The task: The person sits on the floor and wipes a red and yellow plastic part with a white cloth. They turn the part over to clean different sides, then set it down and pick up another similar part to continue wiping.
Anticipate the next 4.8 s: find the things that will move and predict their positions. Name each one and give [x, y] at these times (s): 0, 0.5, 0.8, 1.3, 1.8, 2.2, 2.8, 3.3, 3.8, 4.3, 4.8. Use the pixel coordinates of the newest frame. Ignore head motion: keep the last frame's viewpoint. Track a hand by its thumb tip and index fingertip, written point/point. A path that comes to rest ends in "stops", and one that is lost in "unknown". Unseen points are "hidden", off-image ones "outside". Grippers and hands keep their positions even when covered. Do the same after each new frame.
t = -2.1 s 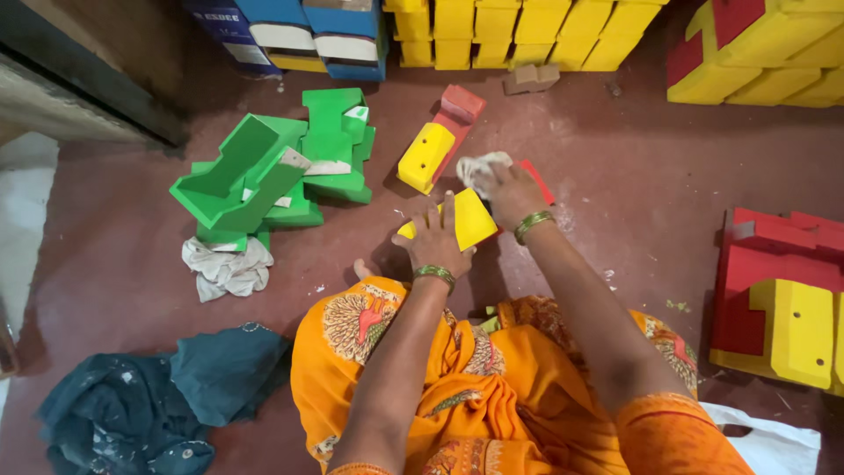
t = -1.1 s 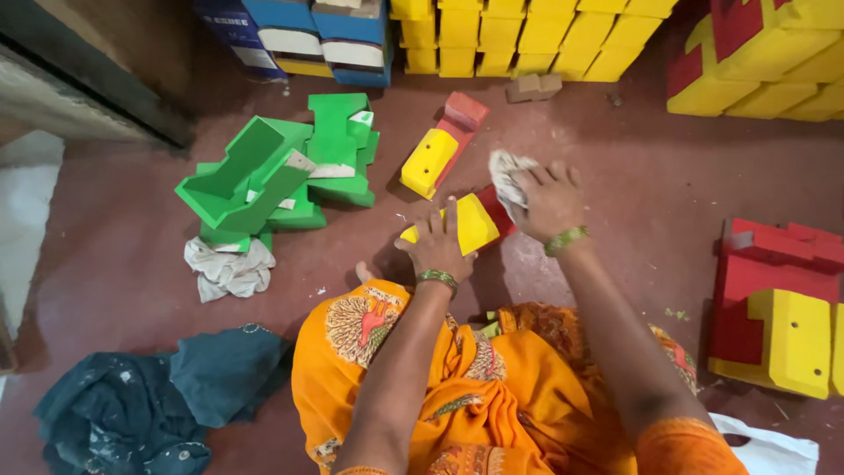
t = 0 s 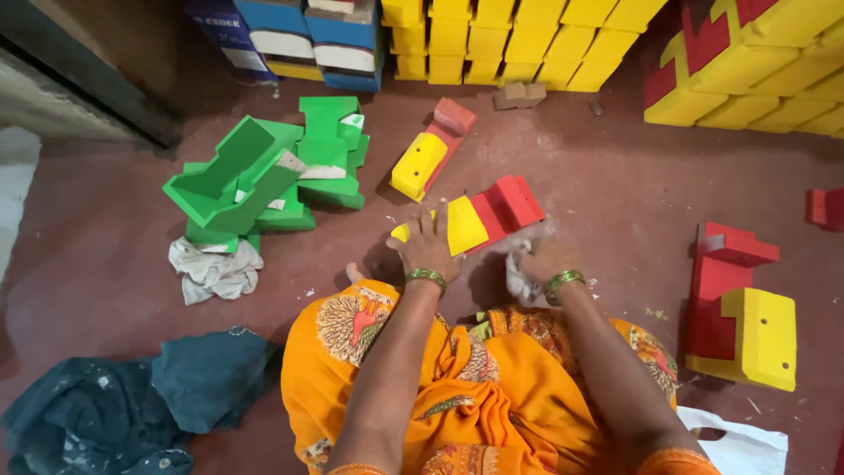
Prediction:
red and yellow toy truck body: [475, 220] [472, 225] [471, 224] [473, 222] [477, 222] [475, 219] [475, 219] [477, 208] stops
white cloth: [522, 270] [481, 194] [480, 211] [490, 230] [472, 266] [466, 263] [509, 243] [518, 247] [449, 300] [473, 263] [501, 238]
right hand: [515, 250]/[529, 247] [479, 236]/[464, 210] [478, 258]/[467, 241] [485, 274]/[486, 235] [451, 280]/[454, 276] [461, 297]/[451, 286] [505, 236]/[511, 226] [514, 241]/[518, 227] [447, 312]/[436, 291] [447, 293]/[453, 253] [496, 240]/[510, 232]

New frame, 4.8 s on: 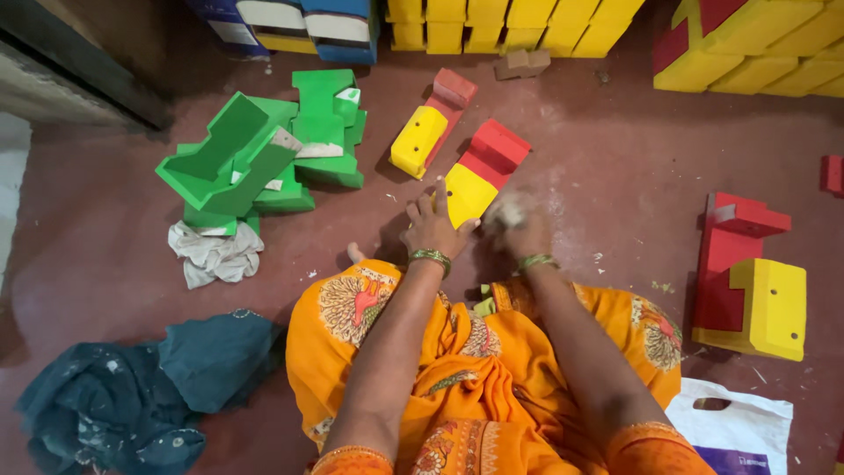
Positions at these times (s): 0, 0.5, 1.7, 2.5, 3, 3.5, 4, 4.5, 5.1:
red and yellow toy truck body: [477, 179] [479, 180] [490, 206] [486, 206] [490, 205] [486, 207] stops
white cloth: [505, 215] [458, 283] [497, 181] [504, 192] [567, 242] [597, 226] [601, 213] [493, 232] [568, 179]
left hand: [477, 224]/[438, 177] [477, 226]/[438, 180] [449, 241]/[464, 181] [445, 241]/[458, 179] [448, 241]/[459, 177] [441, 243]/[454, 179] [438, 247]/[448, 180] [455, 238]/[434, 189] [454, 229]/[440, 183]
right hand: [500, 217]/[513, 208] [455, 291]/[440, 269] [497, 234]/[495, 197] [505, 219]/[506, 191] [567, 245]/[580, 241] [583, 224]/[603, 214] [592, 223]/[617, 205] [502, 239]/[499, 218] [588, 166]/[590, 180]

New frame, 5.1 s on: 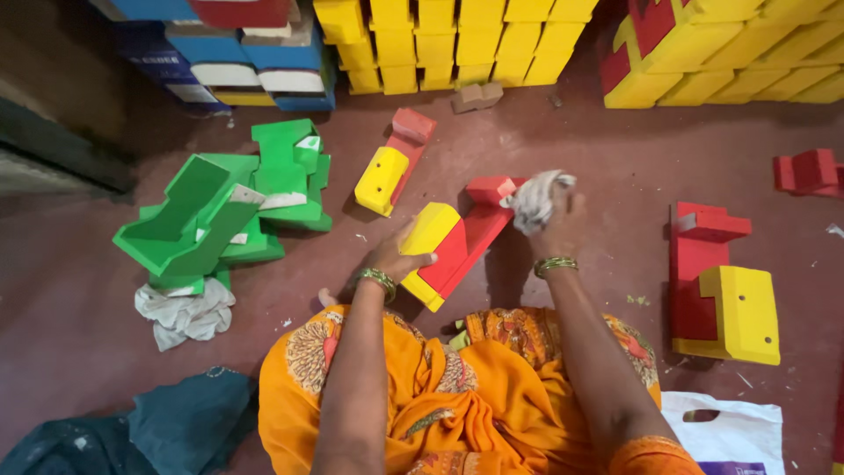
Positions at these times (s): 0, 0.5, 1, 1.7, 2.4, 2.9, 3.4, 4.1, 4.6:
red and yellow toy truck body: [459, 237] [457, 237] [460, 237] [446, 224] [447, 223] [445, 222] [448, 217] [456, 217] [435, 202]
white cloth: [539, 199] [521, 202] [530, 200] [420, 272] [416, 262] [521, 173] [535, 213] [432, 240] [528, 199]
left hand: [433, 260]/[415, 214] [432, 260]/[413, 215] [437, 260]/[416, 215] [410, 239]/[396, 206] [395, 208]/[397, 203] [399, 206]/[388, 198] [434, 274]/[411, 207] [408, 252]/[406, 217] [419, 273]/[392, 206]
right hand: [557, 186]/[561, 198] [529, 218]/[526, 195] [537, 228]/[537, 190] [448, 293]/[430, 285] [443, 292]/[424, 284] [522, 190]/[517, 163] [531, 226]/[530, 205] [451, 268]/[438, 247] [532, 198]/[534, 183]

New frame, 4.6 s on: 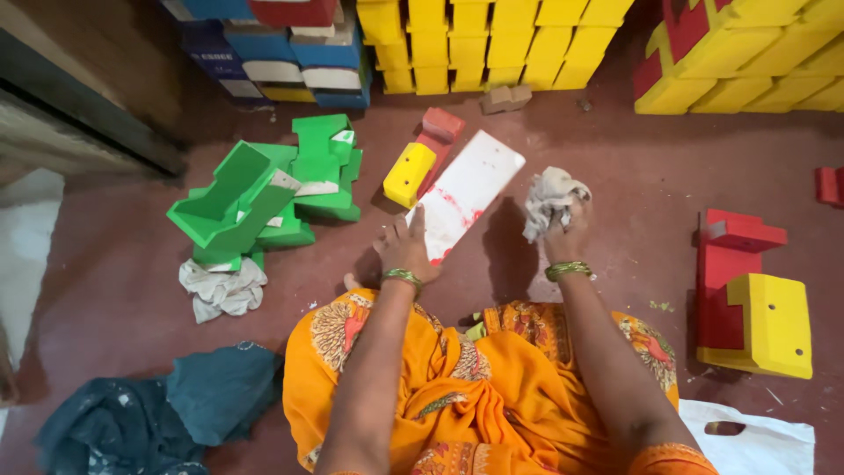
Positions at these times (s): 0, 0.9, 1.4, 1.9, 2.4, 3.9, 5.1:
red and yellow toy truck body: [459, 199] [481, 215] [481, 222] [474, 236] [486, 234] [475, 239] [486, 228]
white cloth: [551, 201] [464, 228] [464, 229] [511, 197] [418, 266] [510, 204] [583, 187]
left hand: [439, 268]/[417, 201] [440, 282]/[405, 219] [427, 294]/[408, 222] [437, 300]/[405, 219] [417, 301]/[387, 230] [415, 295]/[396, 237] [440, 292]/[438, 218]
right hand: [555, 199]/[558, 184] [470, 254]/[467, 222] [470, 253]/[468, 229] [529, 208]/[521, 190] [446, 291]/[426, 277] [522, 208]/[523, 196] [583, 194]/[597, 172]

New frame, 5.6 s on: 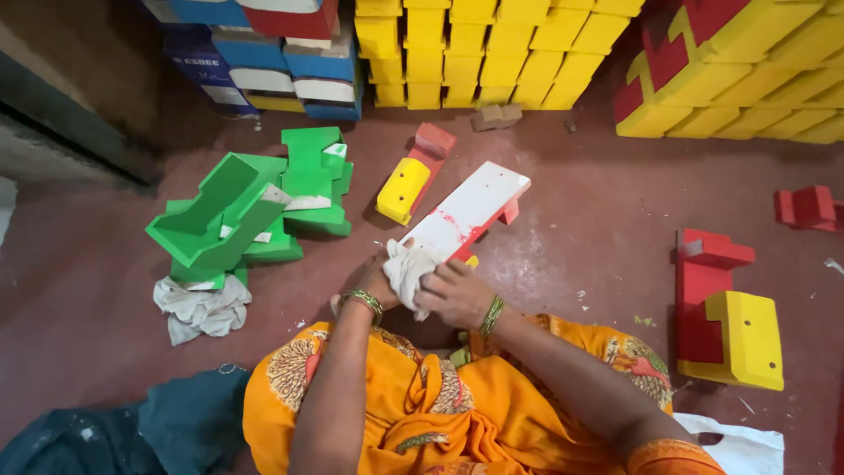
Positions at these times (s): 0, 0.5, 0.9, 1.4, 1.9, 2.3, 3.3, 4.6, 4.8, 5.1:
white cloth: [409, 273] [488, 213] [480, 217] [420, 268] [548, 181] [560, 197] [538, 226] [444, 268] [493, 240] [443, 264]
left hand: [426, 288]/[412, 233] [426, 295]/[414, 235] [423, 294]/[404, 237] [426, 289]/[414, 234] [426, 291]/[404, 234] [423, 294]/[404, 235] [422, 295]/[405, 235] [408, 236]/[408, 226] [411, 238]/[408, 225] [422, 250]/[404, 227]
right hand: [442, 298]/[429, 288] [497, 233]/[497, 222] [493, 236]/[489, 216] [447, 288]/[441, 278] [545, 208]/[560, 180] [548, 211]/[566, 191] [539, 237]/[551, 219] [460, 287]/[451, 280] [489, 264]/[490, 249] [458, 289]/[443, 279]

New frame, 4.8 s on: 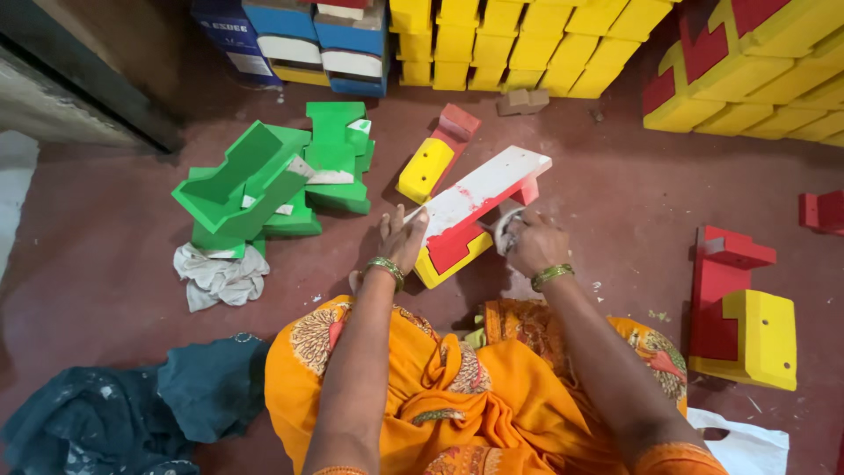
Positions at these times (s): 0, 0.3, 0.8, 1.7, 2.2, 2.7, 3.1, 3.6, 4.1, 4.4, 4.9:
red and yellow toy truck body: [472, 208] [471, 207] [470, 212] [468, 213] [470, 213] [452, 215] [446, 231] [459, 226] [458, 228] [461, 233] [463, 235]
white cloth: [508, 228] [457, 249] [479, 233] [477, 238] [479, 239] [490, 249] [482, 265] [465, 234] [468, 245] stops
left hand: [426, 221]/[423, 208] [436, 234]/[419, 210] [441, 256]/[417, 212] [436, 260]/[413, 215] [440, 259]/[417, 215] [431, 252]/[416, 224] [419, 246]/[410, 226] [439, 291]/[422, 213] [438, 292]/[423, 215] [430, 296]/[426, 217] [432, 297]/[426, 218]
right hand: [502, 252]/[504, 237] [470, 275]/[456, 264] [486, 248]/[478, 239] [489, 256]/[481, 241] [489, 251]/[483, 239] [492, 253]/[490, 235] [484, 268]/[484, 250] [471, 239]/[463, 228] [467, 233]/[460, 237] [456, 248]/[451, 248] [459, 250]/[448, 242]

